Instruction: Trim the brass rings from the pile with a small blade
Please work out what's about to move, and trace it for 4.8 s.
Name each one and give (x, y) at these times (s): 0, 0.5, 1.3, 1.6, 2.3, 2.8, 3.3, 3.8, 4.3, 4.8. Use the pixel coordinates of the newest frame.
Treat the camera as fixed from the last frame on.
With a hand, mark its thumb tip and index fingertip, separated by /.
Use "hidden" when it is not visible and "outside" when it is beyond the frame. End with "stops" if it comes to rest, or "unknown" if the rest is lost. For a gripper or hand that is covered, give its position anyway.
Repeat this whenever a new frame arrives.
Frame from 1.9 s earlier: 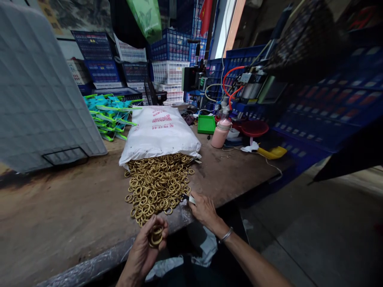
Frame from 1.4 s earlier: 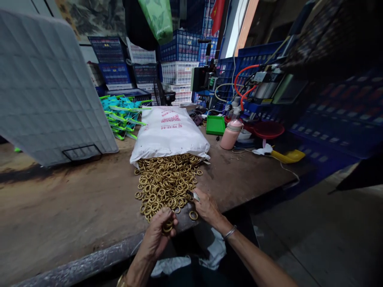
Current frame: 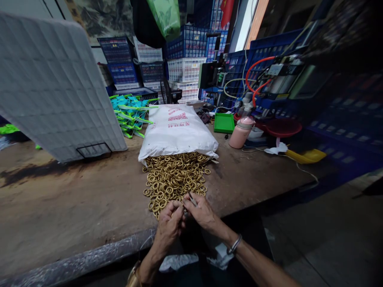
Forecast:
small blade with white-wrapped handle: (193, 200) (192, 198) (187, 209) (206, 197) (201, 210) (195, 202) (192, 206) (191, 203) (186, 213) (183, 191)
handful of brass rings: hidden hidden hidden hidden (173, 229) (173, 230) (174, 232) (175, 234) (173, 236) (171, 238)
brass ring: hidden hidden hidden (201, 214) (191, 214) (182, 214) (183, 213) (182, 213) (178, 212) hidden
left hand: (184, 204)/(184, 212) (183, 206)/(183, 213) (182, 208)/(180, 215) (178, 213)/(177, 219) (176, 211)/(177, 219) (182, 217)/(184, 209) (183, 214)/(185, 220) (180, 213)/(182, 221) (179, 212)/(178, 221) (176, 216)/(178, 223)
right hand: (184, 199)/(186, 207) (183, 200)/(186, 211) (195, 214)/(187, 212) (208, 202)/(202, 201) (201, 213)/(198, 213) (186, 211)/(187, 206) (182, 206)/(186, 214) (182, 204)/(185, 219) (192, 218)/(186, 217) (187, 194)/(185, 192)

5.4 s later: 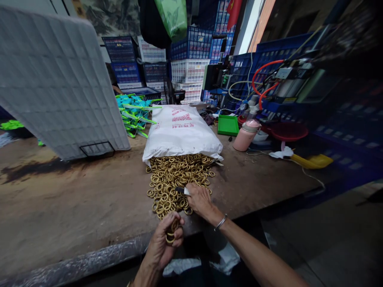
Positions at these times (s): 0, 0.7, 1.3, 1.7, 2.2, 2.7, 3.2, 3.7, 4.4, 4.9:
small blade with white-wrapped handle: (184, 191) (187, 199) (190, 201) (189, 204) (191, 202) (185, 214) (181, 198) (171, 196) (169, 199) (173, 194)
handful of brass rings: (171, 233) hidden hidden hidden (174, 235) (170, 240) (167, 245) hidden hidden hidden
left hand: (174, 215)/(177, 217) (177, 208)/(176, 208) (182, 208)/(181, 215) (182, 209)/(181, 217) (178, 214)/(178, 219) (178, 216)/(177, 226) (170, 218)/(174, 225) (193, 242)/(195, 245) (196, 243)/(198, 241) (177, 224)/(178, 226)
right hand: (190, 193)/(187, 192) (190, 201)/(188, 203) (183, 202)/(186, 215) (180, 203)/(186, 212) (182, 203)/(186, 214) (193, 221)/(185, 218) (186, 203)/(182, 201) (177, 200)/(174, 197) (175, 202)/(173, 201) (177, 198)/(175, 199)

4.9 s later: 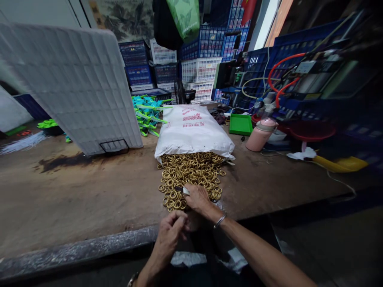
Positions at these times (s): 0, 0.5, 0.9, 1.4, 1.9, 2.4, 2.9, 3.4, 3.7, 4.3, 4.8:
small blade with white-wrapped handle: (184, 190) (194, 194) (194, 198) (194, 197) (189, 207) (177, 195) (171, 194) (191, 195) (196, 198) (200, 200) (192, 212)
left hand: (188, 216)/(189, 219) (184, 208)/(190, 205) (185, 208)/(189, 210) (187, 207)/(188, 214) (185, 205)/(184, 212) (166, 216)/(169, 221) (159, 213)/(162, 219) (182, 212)/(183, 206) (187, 209)/(188, 212) (189, 208)/(191, 217) (185, 208)/(186, 214)
right hand: (187, 194)/(185, 195) (188, 207)/(190, 207) (186, 200)/(192, 206) (186, 200)/(191, 208) (195, 213)/(190, 212) (186, 199)/(181, 195) (179, 198)/(174, 193) (185, 203)/(185, 203) (189, 203)/(191, 210) (190, 201)/(195, 211) (197, 216)/(193, 216)

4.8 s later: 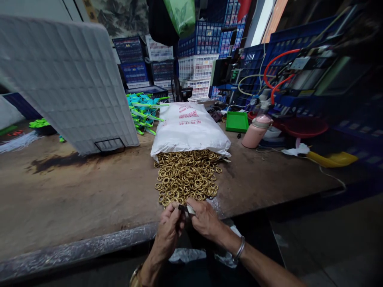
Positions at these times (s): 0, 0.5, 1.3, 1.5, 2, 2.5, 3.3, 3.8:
small blade with white-wrapped handle: (189, 209) (185, 203) (172, 208) (173, 208) (186, 201) (187, 198) (184, 194) (185, 193)
handful of brass rings: hidden hidden (150, 228) (151, 229) hidden hidden hidden (168, 219)
left hand: (181, 206)/(181, 212) (172, 212)/(173, 218) (150, 212)/(154, 213) (153, 213)/(155, 217) (172, 208)/(172, 203) (176, 205)/(175, 210) (172, 200)/(173, 208) (172, 202)/(173, 206)
right hand: (193, 213)/(189, 213) (196, 207)/(190, 205) (181, 212)/(174, 207) (181, 210)/(175, 207) (177, 204)/(183, 210) (179, 202)/(184, 208) (175, 198)/(178, 202) (177, 197)/(178, 204)

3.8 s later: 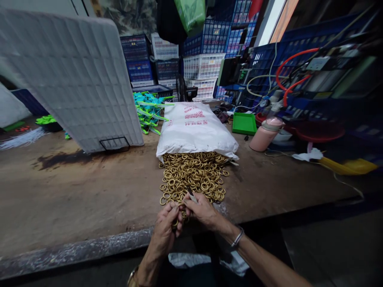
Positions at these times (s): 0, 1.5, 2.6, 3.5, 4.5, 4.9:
small blade with white-wrapped handle: (192, 196) (188, 209) (168, 200) (175, 192) (200, 207) (209, 220)
handful of brass rings: (175, 223) hidden (157, 241) (157, 229) hidden hidden
left hand: (179, 206)/(180, 210) (180, 206)/(179, 211) (159, 221)/(163, 226) (159, 214)/(161, 210) (191, 217)/(192, 223) (203, 228)/(202, 237)
right hand: (184, 200)/(185, 208) (193, 214)/(188, 215) (175, 201)/(170, 199) (172, 198)/(172, 202) (193, 208)/(196, 223) (200, 219)/(205, 229)

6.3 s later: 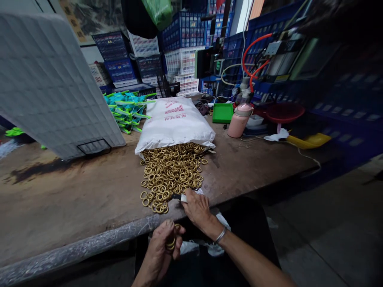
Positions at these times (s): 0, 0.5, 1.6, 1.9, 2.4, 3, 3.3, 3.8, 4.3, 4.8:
small blade with white-wrapped handle: (182, 198) (183, 195) (192, 202) (189, 208) (186, 201) (164, 194) (172, 194) (181, 201) (184, 201) (180, 210)
handful of brass rings: (171, 241) (170, 224) hidden hidden hidden (152, 231) (156, 222) hidden hidden hidden
left hand: (173, 220)/(178, 229) (172, 207)/(174, 212) (183, 207)/(184, 216) (182, 207)/(182, 215) (180, 217)/(183, 225) (157, 215)/(159, 212) (159, 207)/(160, 210) (172, 206)/(173, 215) (173, 206)/(175, 214) (172, 208)/(173, 217)
right hand: (186, 201)/(186, 197) (188, 197)/(185, 195) (187, 201)/(190, 208) (194, 213)/(188, 211) (194, 207)/(187, 202) (171, 197)/(167, 194) (173, 196)/(169, 195) (173, 201)/(177, 207) (178, 201)/(180, 207) (187, 215)/(180, 210)

